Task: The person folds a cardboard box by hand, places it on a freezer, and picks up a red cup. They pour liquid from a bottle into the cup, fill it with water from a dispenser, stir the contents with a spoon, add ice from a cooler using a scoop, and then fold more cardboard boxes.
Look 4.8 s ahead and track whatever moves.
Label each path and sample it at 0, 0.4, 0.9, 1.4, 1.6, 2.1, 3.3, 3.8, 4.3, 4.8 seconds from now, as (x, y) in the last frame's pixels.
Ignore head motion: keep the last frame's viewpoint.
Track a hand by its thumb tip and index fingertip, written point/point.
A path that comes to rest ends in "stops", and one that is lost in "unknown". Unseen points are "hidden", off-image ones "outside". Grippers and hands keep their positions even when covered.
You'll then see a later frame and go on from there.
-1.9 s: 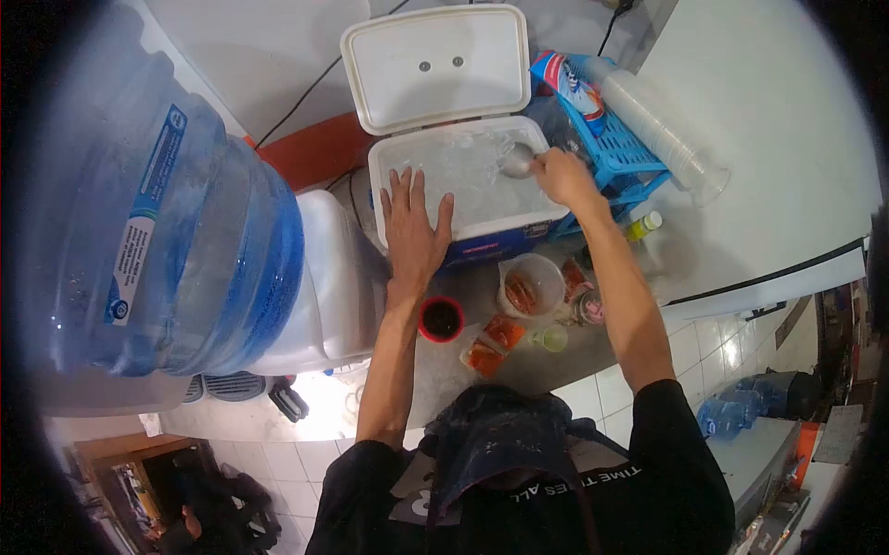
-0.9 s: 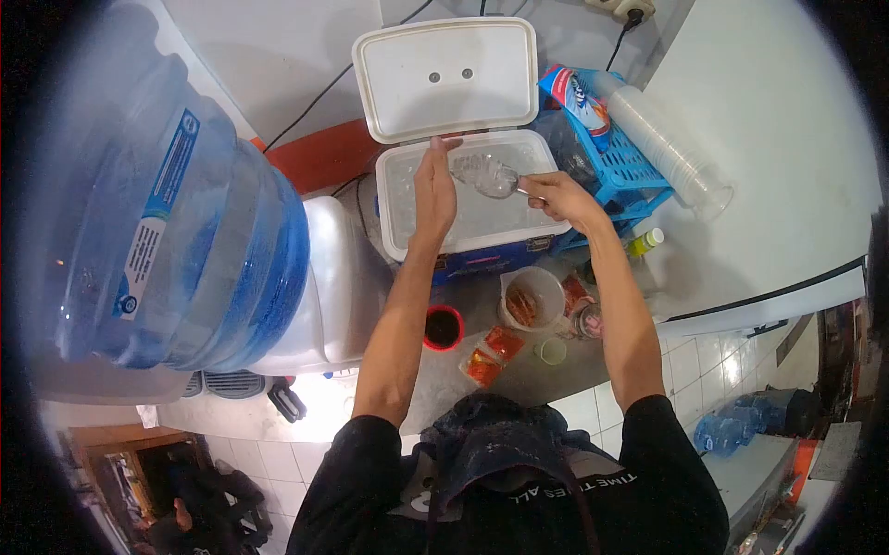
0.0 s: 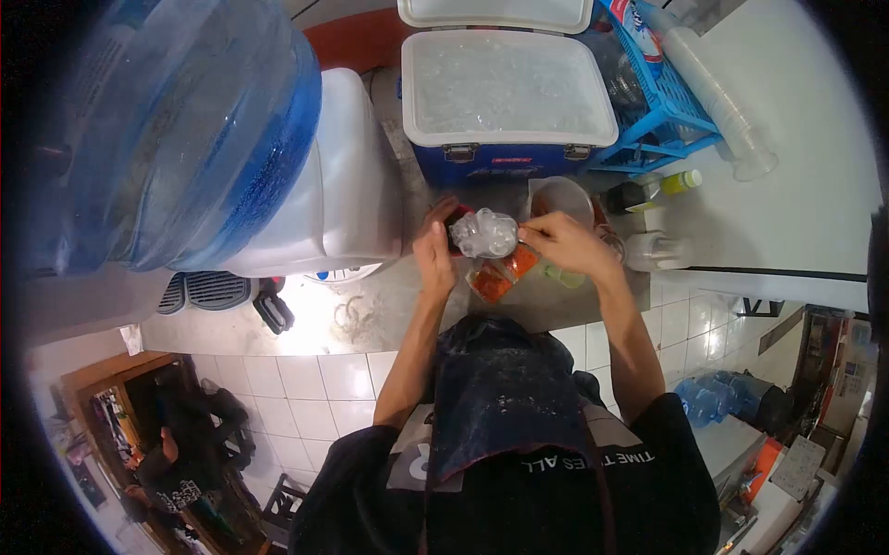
metal ice scoop: (489, 234) (511, 206) (527, 76) (522, 73) (523, 68) (512, 73) hidden hidden hidden hidden
blue and white cooler lid: (495, 12) (495, 12) (495, 12) (495, 12) (495, 12) (495, 12) (515, 72) (525, 92) stops
red plastic cup: (456, 226) (460, 230) (455, 229) (455, 229) (455, 229) (455, 229) (453, 229) (498, 295) (751, 508) (805, 451)
left hand: (432, 218)/(454, 203) (428, 219)/(450, 205) (478, 247)/(471, 216) (464, 244)/(455, 222) (461, 248)/(446, 219) (463, 250)/(430, 216) (475, 246)/(455, 217) (519, 316)/(499, 264) (747, 512)/(768, 482) (803, 462)/(812, 445)
right hand: (519, 232)/(520, 232) (550, 215)/(560, 211) (569, 88)/(551, 60) (559, 74)/(546, 55) (561, 73)/(545, 52) (539, 22)/outside (546, 151)/(547, 116) (604, 378)/(615, 371) (569, 452)/(572, 450) (608, 439)/(608, 439)

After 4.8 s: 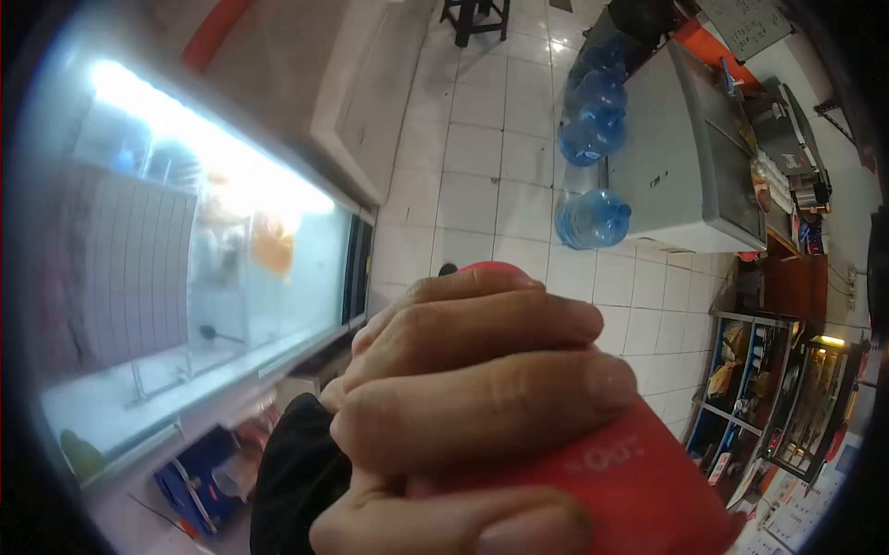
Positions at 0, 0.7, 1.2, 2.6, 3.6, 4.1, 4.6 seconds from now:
red plastic cup: (583, 458) outside outside outside outside outside hidden
left hand: (662, 487)/(592, 426) outside outside (483, 19)/(491, 30) (488, 1)/(498, 12) outside (504, 9)/(512, 15)
right hand: (539, 348)/(545, 341) (545, 19)/outside outside outside outside outside outside

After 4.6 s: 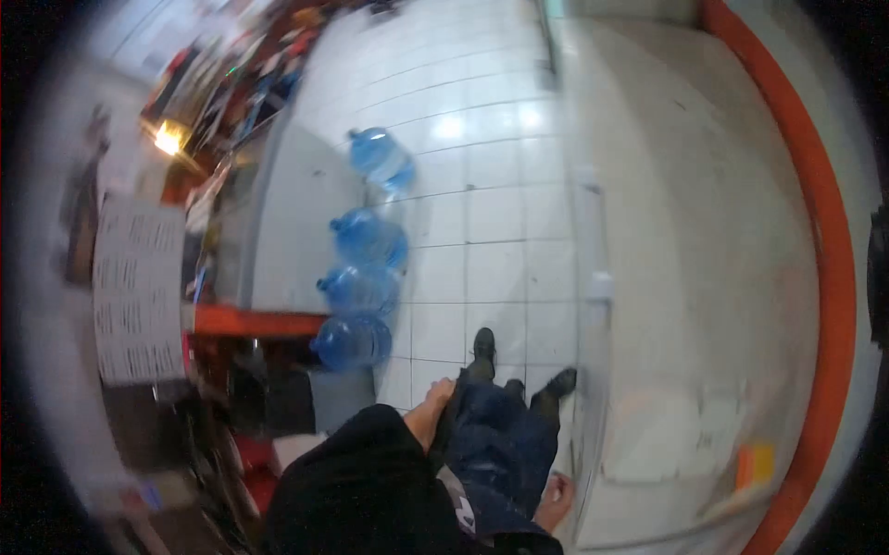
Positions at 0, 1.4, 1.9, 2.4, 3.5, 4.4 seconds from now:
folded yellow, orange and green box: (750, 472) (750, 472) (750, 472) (750, 472) (767, 461) (689, 324)
left hand: (460, 382)/(450, 382) (496, 308)/(489, 293) (496, 289)/(487, 270) (476, 387)/(476, 374) (445, 374)/(444, 360) (460, 375)/(459, 364)
right hand: (555, 473)/(555, 473) (548, 201)/(557, 182) (550, 370)/(567, 358) (515, 445)/(546, 433) (771, 453)/(804, 466) (620, 404)/(676, 378)

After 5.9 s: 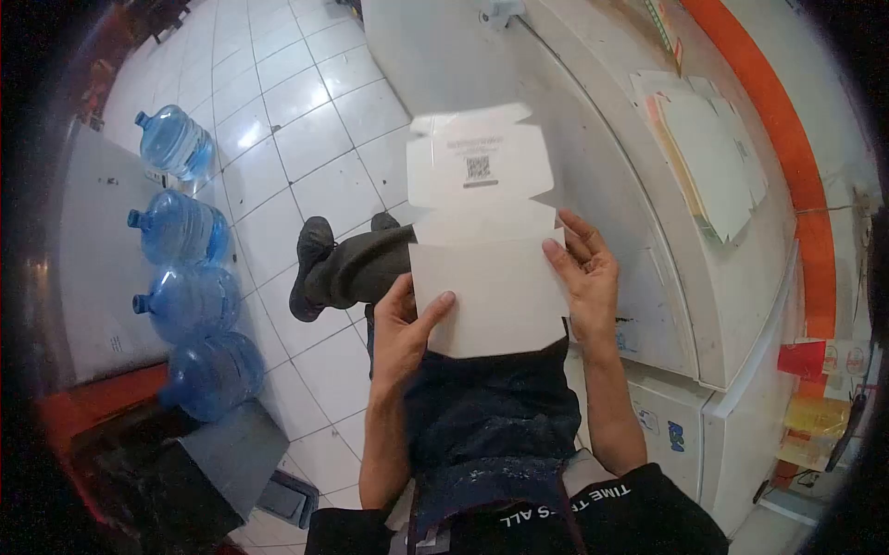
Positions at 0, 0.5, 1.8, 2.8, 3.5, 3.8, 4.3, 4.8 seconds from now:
flat box blank with QR code: (483, 243) (492, 259) (499, 249) (418, 235) (426, 211) (514, 189) (507, 202) (506, 274)
left hand: (446, 289)/(439, 267) (469, 316)/(457, 301) (509, 294)/(486, 255) (495, 291)/(486, 276) (488, 268)/(470, 244) (483, 300)/(475, 282) (471, 297)/(478, 291) (488, 373)/(491, 367)
right hand: (546, 242)/(559, 212) (550, 296)/(561, 275) (535, 313)/(537, 272) (561, 281)/(565, 260) (521, 333)/(510, 311) (541, 285)/(531, 284) (534, 290)/(526, 289) (611, 284)/(569, 274)

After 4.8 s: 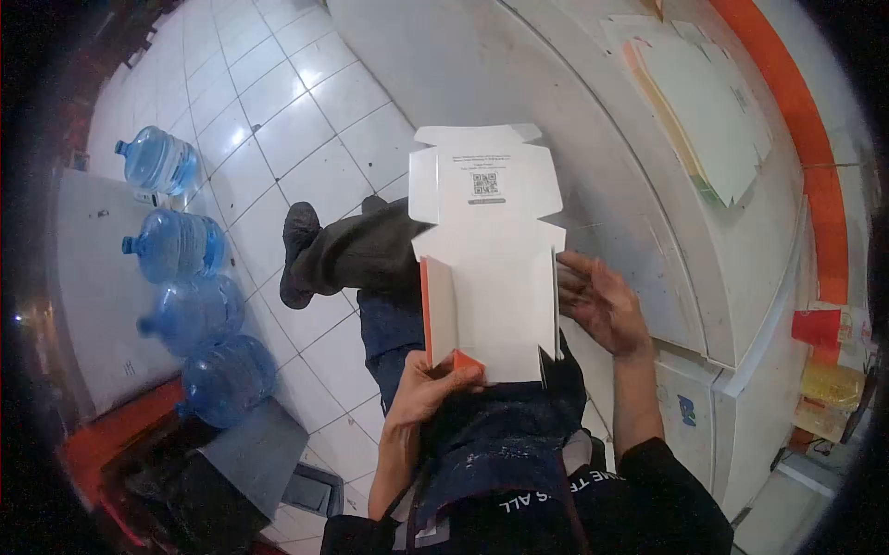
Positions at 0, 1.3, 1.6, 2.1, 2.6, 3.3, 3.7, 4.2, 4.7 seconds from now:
flat box blank with QR code: (489, 253) (468, 276) (464, 278) (422, 266) (452, 264) (427, 290) (426, 300) (452, 299) (302, 366)
flat box blank with QR code: hidden hidden hidden hidden hidden hidden (487, 298) (493, 278) (434, 325)
left hand: (474, 362)/(479, 354) (419, 296)/(437, 286) (403, 303)/(428, 285) (396, 253)/(405, 260) (459, 295)/(446, 285) (499, 314)/(495, 313) (493, 309)/(485, 312) (436, 353)/(453, 333) (288, 433)/(294, 413)
right hand: (601, 258)/(555, 249) (500, 260)/(492, 267) (493, 259)/(486, 262) (532, 275)/(506, 245) (555, 285)/(558, 270) (524, 335)/(523, 312) (523, 322)/(521, 313) (555, 284)/(556, 292) (526, 332)/(524, 320)

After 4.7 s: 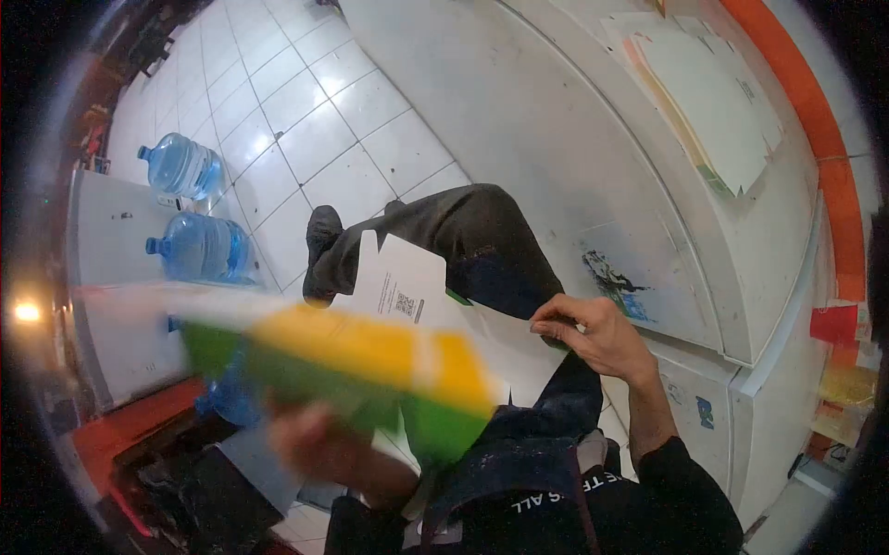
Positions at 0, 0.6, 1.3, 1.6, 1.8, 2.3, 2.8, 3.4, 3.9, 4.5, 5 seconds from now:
flat box blank with QR code: (320, 354) (438, 219) (482, 217) (482, 208) (477, 209) (469, 206) (454, 209) (455, 202) (467, 193) (454, 226) (439, 252)
flat box blank with QR code: (451, 322) (371, 321) stops
left hand: (302, 418)/(309, 400) (471, 200)/(485, 213) (478, 187)/(470, 176) (493, 197)/(482, 169) (470, 232)/(428, 196) (502, 263)/(510, 235) (506, 257)/(512, 231) (512, 253)/(506, 230) (491, 247)/(490, 228) (485, 272)/(484, 246) (484, 256)/(465, 228)
right hand: (540, 327)/(539, 315) (543, 204)/(549, 171) (514, 257)/(527, 178) (558, 210)/(578, 148) (570, 202)/(577, 159) (570, 194)/(563, 178) (506, 149)/(538, 137) (562, 291)/(572, 256) (455, 338)/(459, 335) (501, 305)/(539, 233) (509, 268)/(510, 234)

